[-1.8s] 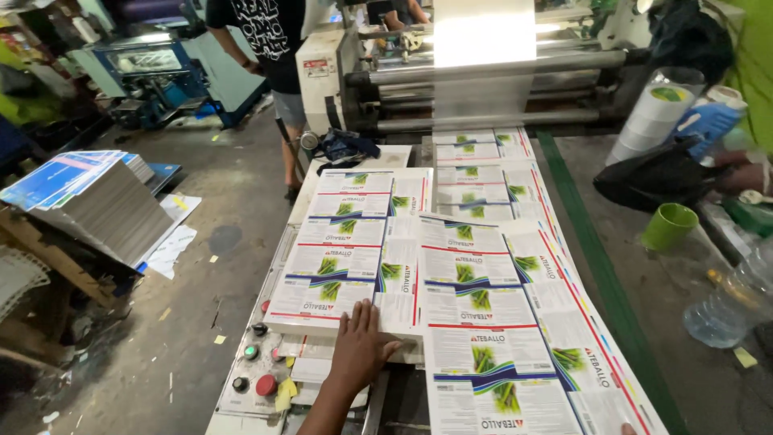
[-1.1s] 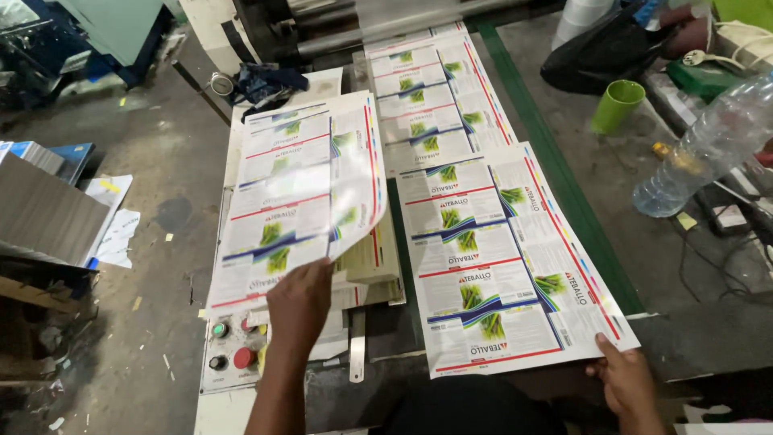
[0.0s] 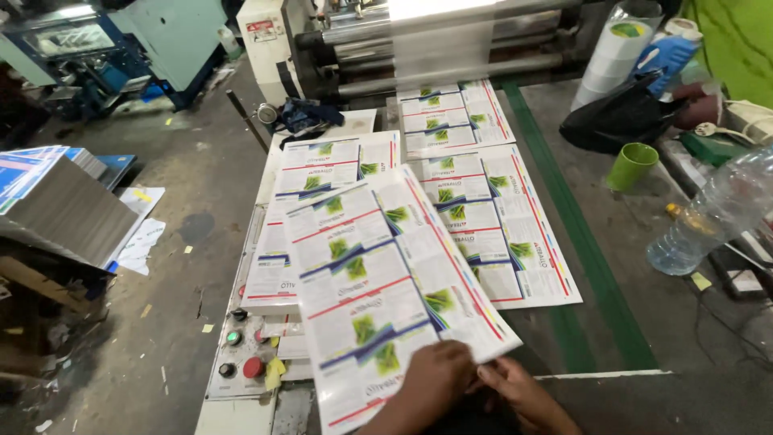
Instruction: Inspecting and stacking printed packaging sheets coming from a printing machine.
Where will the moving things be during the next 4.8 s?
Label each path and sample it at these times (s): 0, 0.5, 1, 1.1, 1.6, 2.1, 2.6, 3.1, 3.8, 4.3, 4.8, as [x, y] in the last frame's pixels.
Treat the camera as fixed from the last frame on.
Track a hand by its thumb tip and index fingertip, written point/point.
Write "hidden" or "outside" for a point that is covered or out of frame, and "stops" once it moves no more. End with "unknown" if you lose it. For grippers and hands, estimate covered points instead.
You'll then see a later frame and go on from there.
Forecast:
printed packaging sheet: [386, 290] [462, 285] [512, 298] [519, 300] [508, 303] [496, 272] [469, 149] stops
printed packaging sheet: [326, 187] [326, 187] [326, 187] [339, 224] [410, 233] [416, 255] [444, 300] [470, 299] [512, 304] [508, 293] [494, 259]
printed packaging sheet: hidden hidden hidden hidden hidden hidden [354, 215] [354, 215] [345, 223] [376, 234] [370, 239]
left hand: [471, 374]/[465, 366] [376, 312]/[376, 298] [360, 313]/[351, 292] [354, 307]/[351, 298] [351, 321]/[349, 315] [369, 332]/[369, 321] [462, 379]/[456, 373] [387, 322]/[381, 306] [346, 296]/[347, 295] [364, 322]/[363, 315] [368, 330]/[368, 320]
right hand: [486, 368]/[476, 352] [547, 360]/[541, 354] [601, 387]/[600, 371] [603, 394]/[601, 382] [589, 406]/[582, 401] [557, 357]/[551, 354] [486, 381]/[474, 369] [552, 374]/[543, 372] [599, 400]/[594, 393] [591, 399]/[583, 396] [561, 352]/[557, 345]

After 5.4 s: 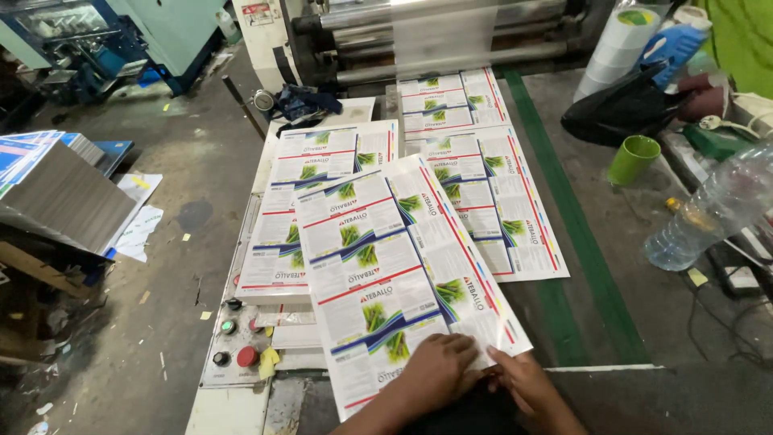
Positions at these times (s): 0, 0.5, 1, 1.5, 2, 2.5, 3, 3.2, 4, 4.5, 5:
printed packaging sheet: [399, 278] [486, 277] [517, 284] [509, 275] [462, 133] stops
printed packaging sheet: [314, 181] [314, 181] [331, 208] [354, 224] [350, 232] [418, 278] [496, 281] [512, 284] [506, 280] [489, 250] [462, 131]
printed packaging sheet: hidden hidden hidden hidden hidden [319, 201] [319, 201] [319, 201] [339, 227] [336, 235] [395, 269]
left hand: [475, 371]/[466, 357] [365, 306]/[345, 273] [342, 285]/[340, 278] [347, 300]/[346, 296] [368, 320]/[370, 309] [474, 376]/[470, 358] [362, 299]/[349, 272] [358, 299]/[345, 273] [361, 305]/[362, 300] [365, 309]/[364, 300] [467, 362]/[462, 350]
right hand: [494, 351]/[485, 341] [574, 352]/[571, 345] [602, 384]/[597, 377] [578, 376]/[572, 371] [560, 344]/[561, 331] [490, 361]/[482, 357] [578, 361]/[572, 355] [588, 370]/[583, 362] [583, 378]/[575, 376] [550, 342]/[545, 336] [480, 358]/[475, 343]

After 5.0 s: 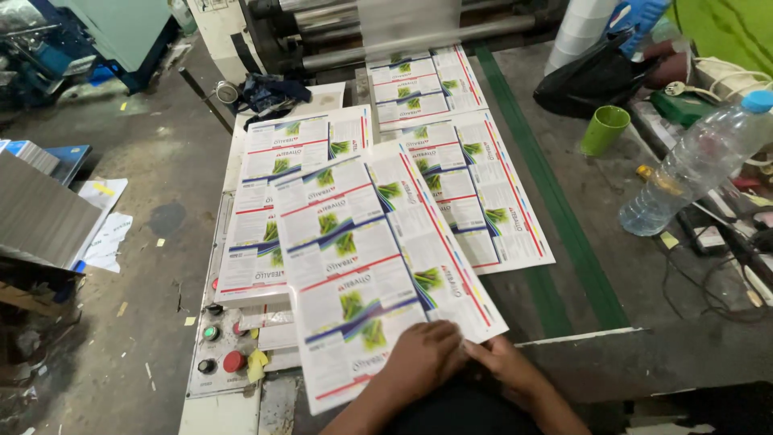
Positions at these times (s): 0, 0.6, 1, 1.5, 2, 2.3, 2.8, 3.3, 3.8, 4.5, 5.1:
printed packaging sheet: [377, 268] [462, 262] [499, 275] [498, 274] [472, 239] [443, 124] stops
printed packaging sheet: [290, 181] [290, 181] [300, 210] [304, 216] [311, 237] [328, 247] [405, 268] [481, 264] [505, 269] [476, 247] [418, 91]
printed packaging sheet: hidden hidden hidden hidden hidden hidden [299, 202] [299, 202] [310, 207] [317, 238] [373, 271]
left hand: [457, 352]/[452, 340] [351, 295]/[334, 271] [344, 287]/[330, 276] [327, 284]/[324, 285] [351, 309]/[349, 303] [382, 332]/[381, 321] [458, 358]/[453, 344] [356, 303]/[335, 270] [334, 278]/[332, 275] [358, 306]/[355, 304] [464, 351]/[455, 345]
right hand: [470, 345]/[464, 330] [549, 334]/[543, 333] [579, 348]/[575, 344] [577, 361]/[571, 358] [537, 307]/[532, 305] [530, 325]/[528, 313] [494, 343]/[486, 338] [566, 343]/[559, 339] [580, 359]/[574, 356] [547, 325]/[541, 324] [487, 350]/[477, 343]

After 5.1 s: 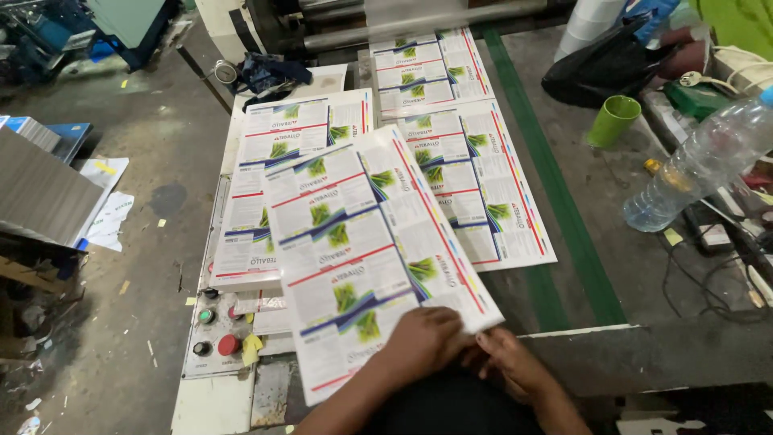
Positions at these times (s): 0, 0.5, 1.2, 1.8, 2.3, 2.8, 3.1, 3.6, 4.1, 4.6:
printed packaging sheet: [368, 256] [449, 250] [498, 260] [481, 249] [434, 105] stops
printed packaging sheet: [284, 163] [284, 163] [301, 187] [300, 189] [319, 218] [390, 261] [457, 247] [505, 258] [500, 254] [475, 231]
printed packaging sheet: hidden hidden hidden hidden hidden [279, 188] [279, 188] [295, 192] [299, 200] [303, 222]
left hand: [459, 338]/[450, 332] [378, 284]/[376, 271] [340, 274]/[330, 265] [321, 252]/[319, 252] [373, 294]/[370, 288] [439, 330]/[433, 315] [360, 282]/[348, 255] [347, 275]/[340, 267] [337, 267]/[337, 265] [353, 287]/[351, 286]
right hand: [482, 336]/[473, 329] [544, 322]/[536, 317] [586, 343]/[579, 339] [558, 327]/[552, 325] [543, 316]/[544, 305] [499, 326]/[491, 323] [548, 321]/[542, 317] [591, 343]/[587, 341] [585, 342]/[580, 337] [535, 306]/[530, 304]

